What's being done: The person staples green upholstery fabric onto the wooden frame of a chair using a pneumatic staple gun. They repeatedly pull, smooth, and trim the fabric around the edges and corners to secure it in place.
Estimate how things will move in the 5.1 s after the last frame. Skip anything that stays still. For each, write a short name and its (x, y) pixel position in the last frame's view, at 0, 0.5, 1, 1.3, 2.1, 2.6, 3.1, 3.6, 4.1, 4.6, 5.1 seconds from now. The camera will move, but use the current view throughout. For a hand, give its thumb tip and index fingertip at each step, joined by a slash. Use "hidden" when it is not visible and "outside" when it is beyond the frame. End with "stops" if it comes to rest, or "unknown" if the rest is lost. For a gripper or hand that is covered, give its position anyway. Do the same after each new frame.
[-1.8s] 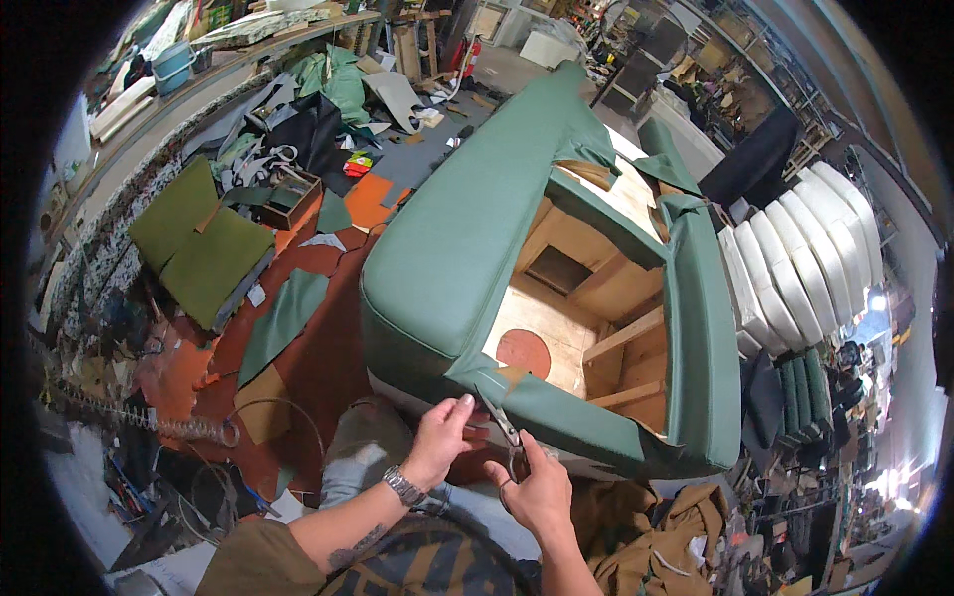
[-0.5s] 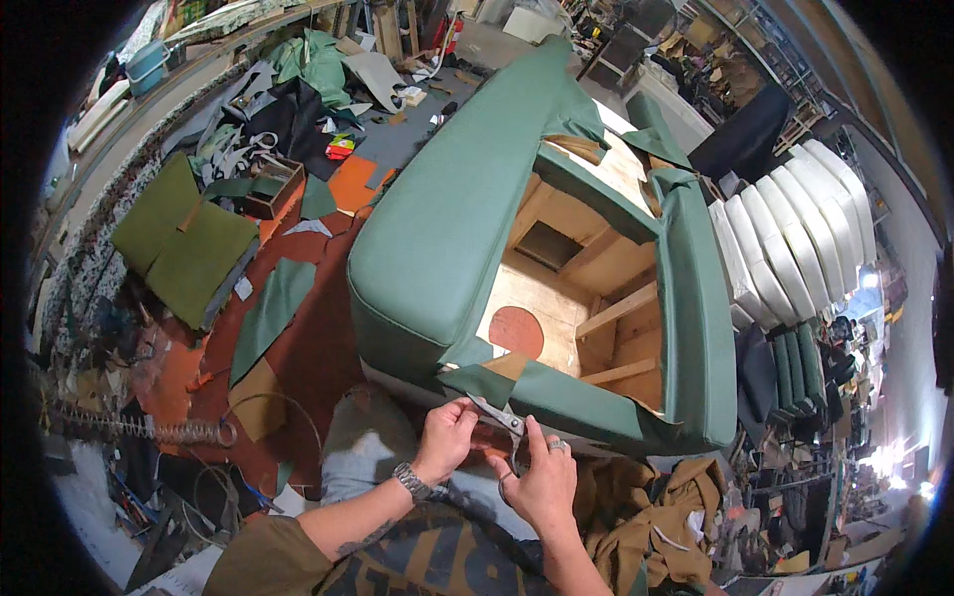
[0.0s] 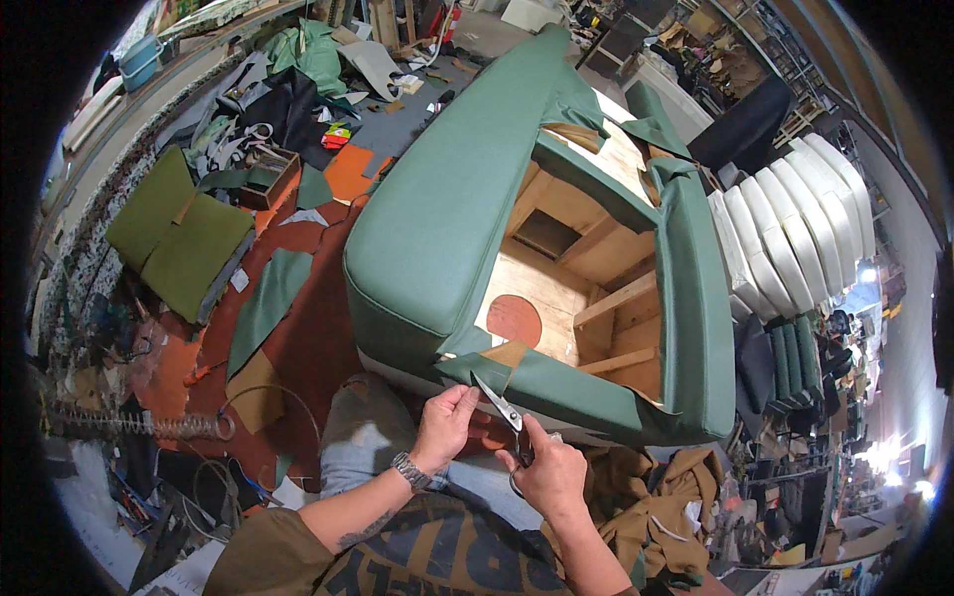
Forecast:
metal scissors: (511, 416) (505, 408) (496, 400) (494, 402) (553, 432) hidden hidden hidden hidden hidden hidden
green upholstery fabric panel: (537, 384) (536, 384) (539, 384) (542, 384) (550, 386) (550, 386) (510, 370) (488, 362) (471, 370) (451, 367) (475, 368)
small green fabric scrap with tan backing: (502, 355) (502, 355) (502, 355) (502, 355) (502, 355) (502, 355) (498, 323) (565, 214) hidden hidden hidden
left hand: (476, 391)/(487, 401) (477, 391)/(488, 399) (475, 394)/(484, 399) (472, 393)/(482, 401) (461, 382)/(458, 365) (430, 376)/(423, 352) (430, 364)/(418, 364) (441, 373)/(426, 376) (450, 373)/(425, 374) (462, 379)/(428, 376) (468, 401)/(472, 371)
right hand: (493, 459)/(526, 419) (485, 448)/(519, 410) (479, 438)/(514, 402) (478, 438)/(506, 406) (527, 447)/(561, 422) (531, 554)/(540, 550) (496, 323)/(493, 311) (538, 285)/(554, 257) (477, 355)/(476, 316) (483, 352)/(479, 336) (472, 334)/(474, 320)

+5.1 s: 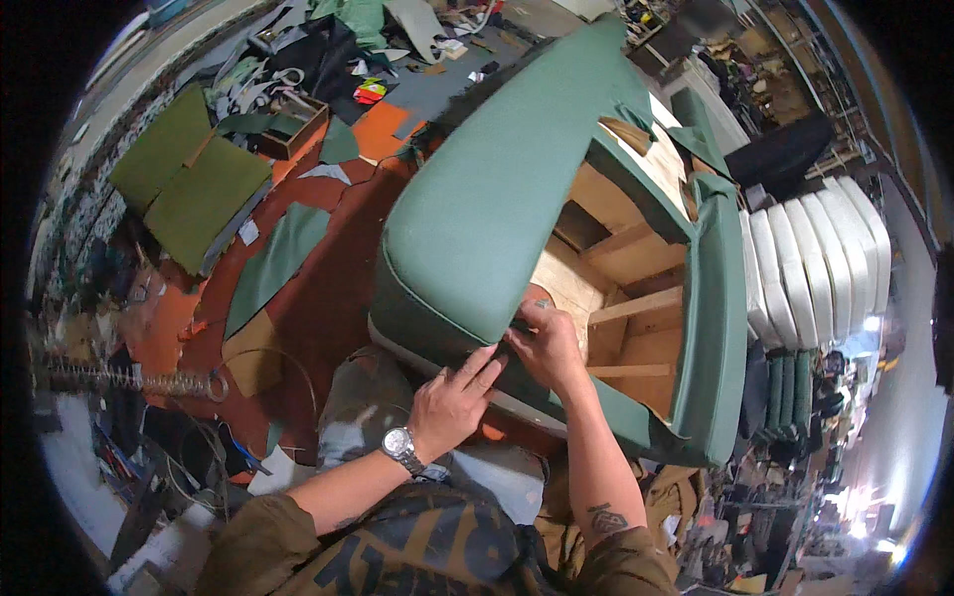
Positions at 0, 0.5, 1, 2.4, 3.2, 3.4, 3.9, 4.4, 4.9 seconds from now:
green upholstery fabric panel: (519, 381) (537, 376) (530, 375) (513, 386) (514, 402) (528, 404) (552, 404) (575, 399) (580, 395)
left hand: (486, 397)/(497, 369) (466, 392)/(497, 363) (466, 387)/(492, 371) (479, 387)/(495, 368) (479, 356)/(471, 345) (479, 350)/(475, 343) (493, 342)/(479, 336) (496, 330)/(481, 333) (493, 322)/(472, 332)
right hand: (501, 329)/(505, 315) (514, 347)/(506, 327) (510, 351)/(497, 328) (510, 352)/(506, 341) (508, 349)/(492, 332) (515, 344)/(507, 330) (516, 335)/(517, 321) (513, 326)/(514, 323) (503, 301)/(507, 313)

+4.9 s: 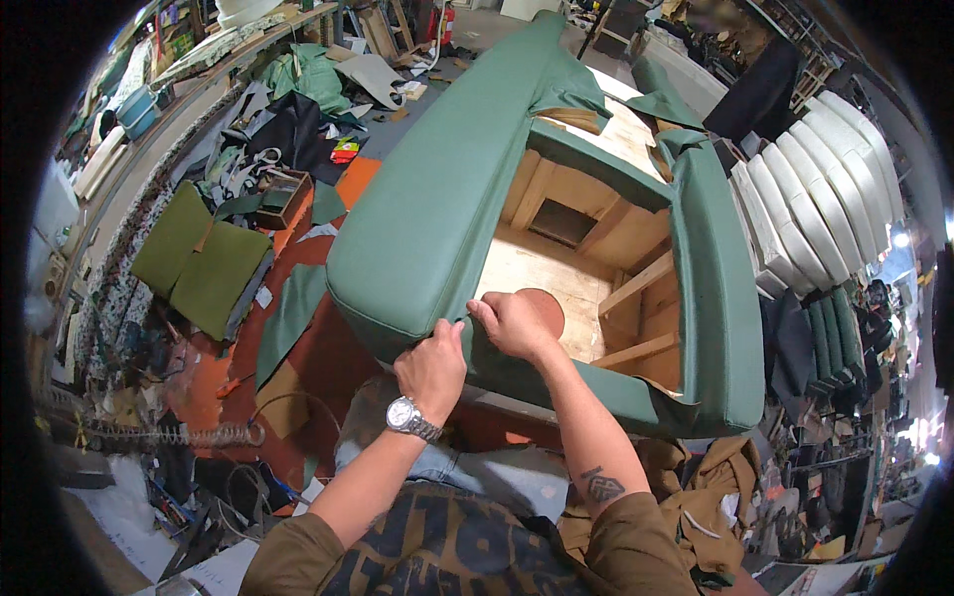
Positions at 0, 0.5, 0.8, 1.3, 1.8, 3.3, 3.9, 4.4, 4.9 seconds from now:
left hand: (458, 326)/(445, 340) (464, 341)/(450, 332) (467, 343)/(453, 338) (461, 331)/(445, 344) (471, 337)/(449, 338) (482, 404)/(477, 363) (491, 411)/(486, 358) (486, 405)/(480, 349) (478, 384)/(480, 339)
right hand: (469, 305)/(481, 317) (478, 342)/(475, 325) (482, 338)/(479, 323) (478, 321)/(484, 316) (475, 316)/(482, 314) (486, 339)/(495, 330) (473, 330)/(497, 338) (479, 328)/(483, 332) (474, 322)/(486, 335)

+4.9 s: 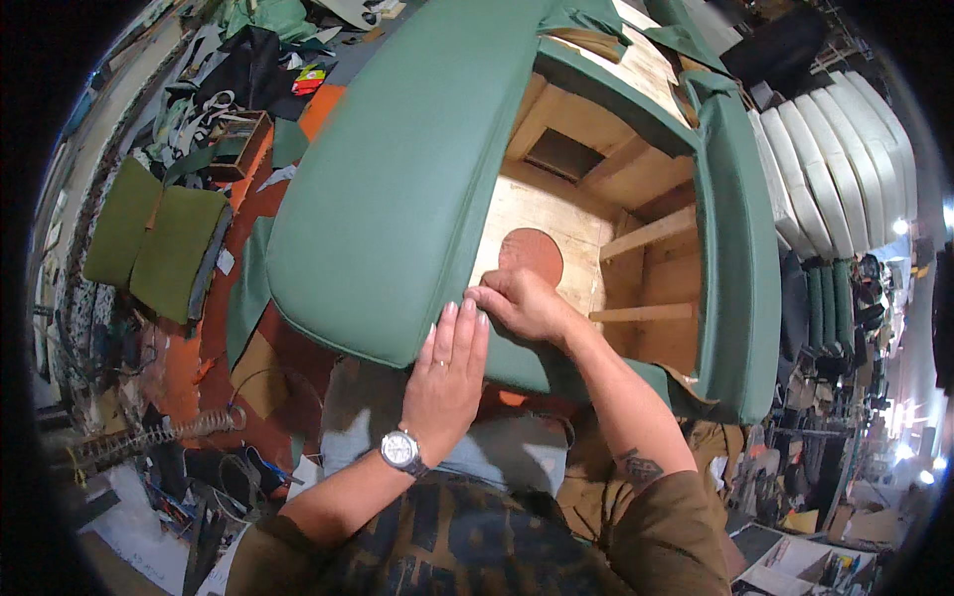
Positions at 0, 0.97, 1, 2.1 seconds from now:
green upholstery fabric panel: (519, 362) (499, 354) (499, 354) (512, 354)
left hand: (475, 368)/(478, 317) (460, 400)/(452, 334) (457, 399)/(450, 333) (466, 387)/(457, 328)
right hand: (469, 293)/(483, 304) (457, 283)/(464, 299) (456, 282)/(462, 298) (468, 312)/(480, 288)

